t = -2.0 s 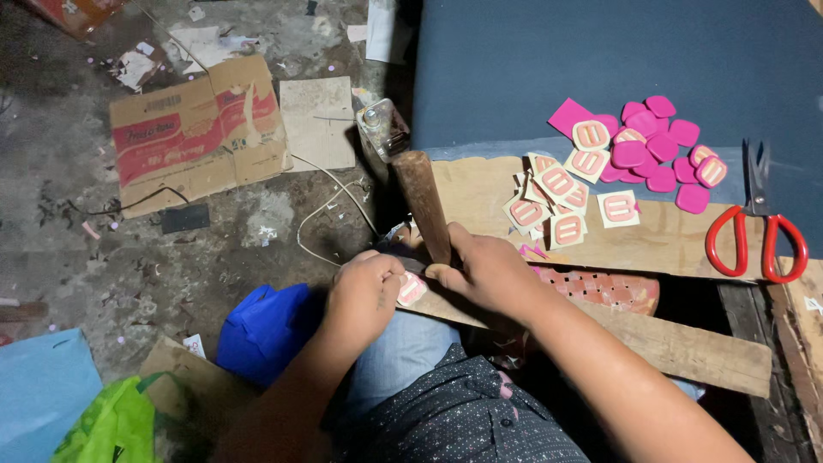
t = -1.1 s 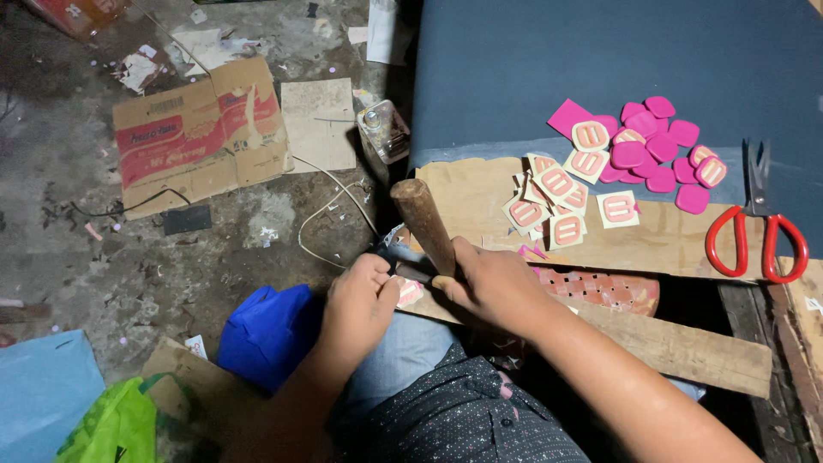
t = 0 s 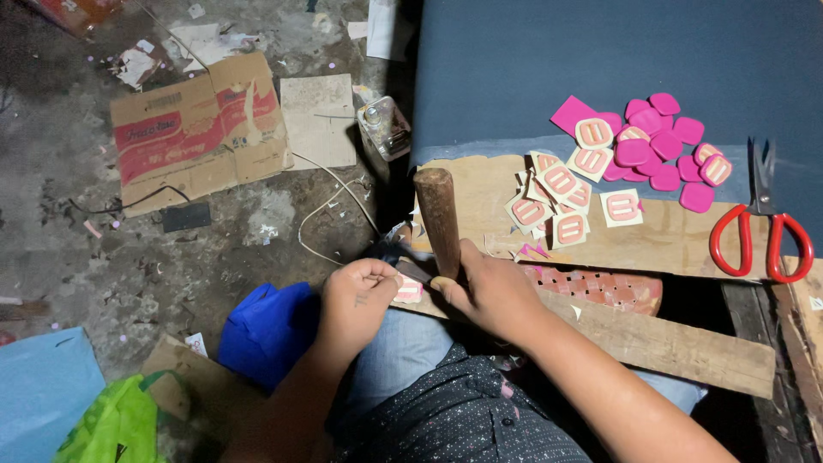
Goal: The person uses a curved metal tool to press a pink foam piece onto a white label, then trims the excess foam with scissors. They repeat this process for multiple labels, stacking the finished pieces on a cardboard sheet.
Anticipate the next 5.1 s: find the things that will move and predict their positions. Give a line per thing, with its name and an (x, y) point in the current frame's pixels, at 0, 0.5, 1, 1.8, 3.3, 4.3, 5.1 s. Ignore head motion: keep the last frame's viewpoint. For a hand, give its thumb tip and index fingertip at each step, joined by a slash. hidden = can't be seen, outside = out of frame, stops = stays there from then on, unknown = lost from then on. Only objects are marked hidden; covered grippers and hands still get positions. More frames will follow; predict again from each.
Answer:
wooden-handled hammer with curved metal head: (441, 229) (435, 238) (414, 212) (406, 218) (436, 234) (428, 232) (420, 232)
right hand: (437, 285)/(456, 259) (438, 287)/(458, 263) (423, 273)/(442, 247) (435, 271)/(450, 242) (438, 284)/(452, 257) (438, 285)/(454, 259) (436, 283)/(447, 256)

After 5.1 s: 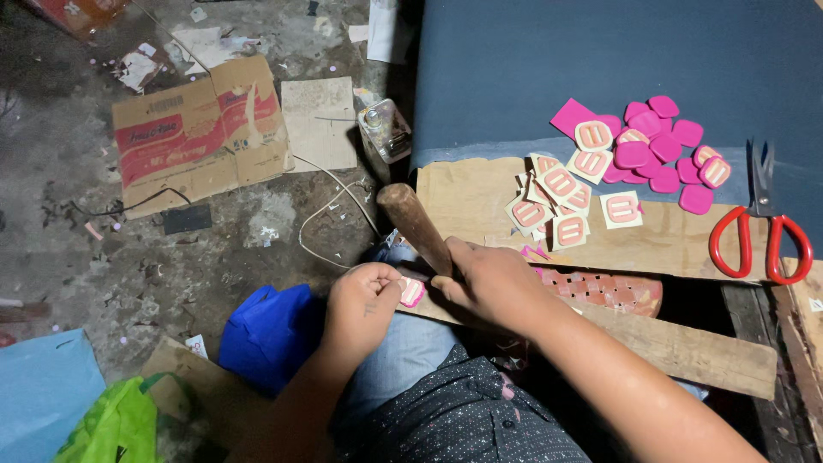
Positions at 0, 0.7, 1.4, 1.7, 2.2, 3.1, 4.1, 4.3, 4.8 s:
wooden-handled hammer with curved metal head: (420, 234) (419, 230) (432, 230) (428, 238) (436, 222) (450, 235) (416, 216) (407, 238) (404, 250)

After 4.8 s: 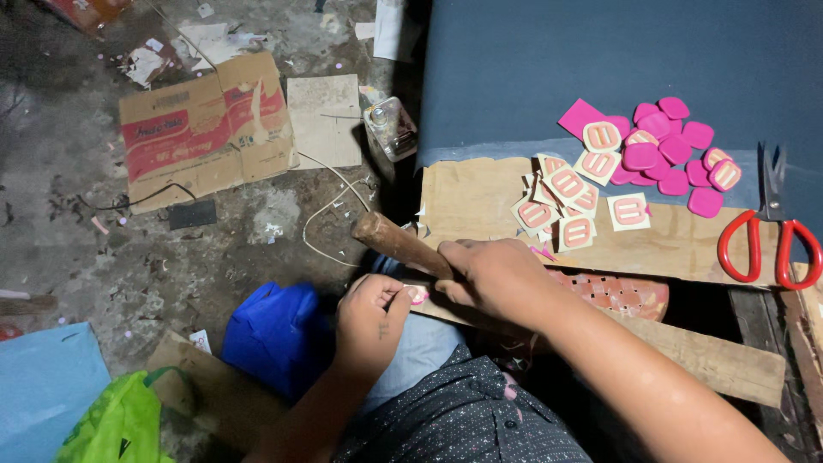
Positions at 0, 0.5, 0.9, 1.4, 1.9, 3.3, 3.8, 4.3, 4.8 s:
wooden-handled hammer with curved metal head: (408, 250) (638, 330) (619, 381) (568, 328) (543, 320) (562, 314) (569, 315) (565, 319) (568, 312)
pink foam piece with label: (415, 295) (462, 302) (500, 307) (499, 310) (494, 312) (507, 309) (500, 309) stops
left hand: (410, 289)/(401, 291) (456, 298)/(449, 292) (500, 321)/(496, 309) (497, 330)/(497, 316) (497, 331)/(497, 315) (506, 328)/(507, 315) (498, 329)/(504, 318) (507, 325)/(503, 306) (495, 326)/(503, 317)
right hand: (443, 290)/(456, 265) (597, 308)/(591, 274) (615, 393)/(622, 324) (553, 340)/(555, 313) (535, 345)/(542, 324) (556, 337)/(566, 304) (559, 335)/(559, 306) (556, 339)/(568, 305) (556, 335)/(557, 318)

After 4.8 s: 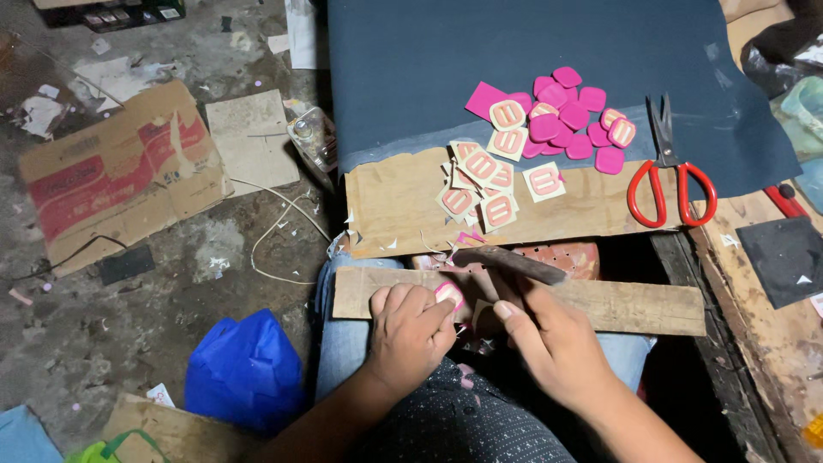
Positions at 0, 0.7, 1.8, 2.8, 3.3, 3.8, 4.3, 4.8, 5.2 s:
wooden-handled hammer with curved metal head: (513, 288) (524, 288) (477, 309) (496, 303) (532, 304) (532, 326) (532, 326) (534, 314) (496, 317)
pink foam piece with label: (447, 297) (450, 296) hidden (444, 299) (449, 309) (438, 299) (434, 299) (432, 285) (426, 289)
left hand: (447, 317)/(453, 307) (459, 315)/(457, 301) (451, 334)/(451, 319) (449, 327)/(455, 312) (443, 333)/(451, 317) (440, 297)/(447, 298) (438, 299)/(443, 295) (425, 285)/(438, 278) (422, 293)/(422, 283)
right hand: (505, 313)/(504, 296) (517, 314)/(527, 270) (494, 338)/(489, 302) (500, 335)/(502, 302) (523, 314)/(522, 281) (527, 318)/(506, 293) (527, 317)/(510, 291) (526, 308)/(520, 276) (502, 339)/(503, 302)

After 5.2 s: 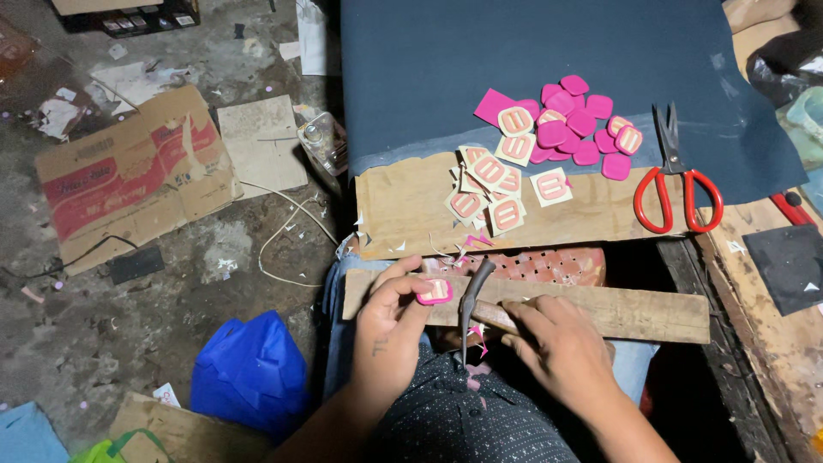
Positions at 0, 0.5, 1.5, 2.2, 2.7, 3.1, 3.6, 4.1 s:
wooden-handled hammer with curved metal head: (504, 318) (509, 314) (560, 323) stops
pink foam piece with label: (433, 291) (459, 310) (561, 186) hidden hidden hidden hidden hidden
rounded white label with orange print: (516, 121) (516, 121) (516, 121) (513, 121) (516, 120) (448, 290) (450, 302) (453, 304)
left hand: (430, 295)/(430, 285) (448, 319)/(451, 307) (471, 457)/(464, 438) (442, 420)/(431, 411) (407, 321)/(411, 342) (433, 297)/(450, 289) (447, 301)/(456, 296) (454, 307)/(460, 299)
right hand: (508, 342)/(509, 305) (509, 334)/(514, 295) (558, 186)/(563, 187) (501, 119)/(520, 107) (491, 111)/(514, 115) (446, 306)/(455, 286) (470, 302)/(468, 299) (478, 301)/(476, 295)

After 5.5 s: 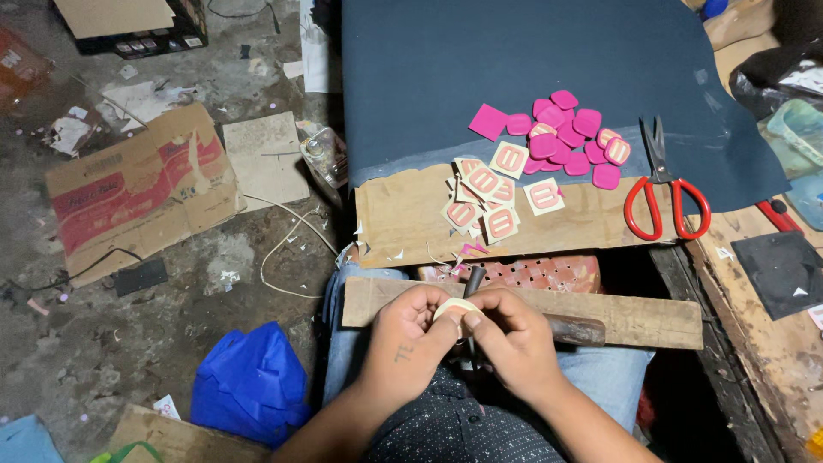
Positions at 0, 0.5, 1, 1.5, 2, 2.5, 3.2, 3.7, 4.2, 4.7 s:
rounded white label with orange print: (455, 313) (456, 315) (451, 321) (452, 316) (458, 307) (453, 311) (446, 325) (448, 322) (446, 317) (441, 327)
right hand: (473, 316)/(470, 312) (474, 316)/(472, 311) (469, 320)/(470, 316) (473, 315)/(471, 306) (476, 309)/(477, 303) (472, 312)/(469, 307) (468, 323)/(467, 316) (474, 323)/(465, 313) (469, 322)/(463, 303) (461, 329)/(462, 316)

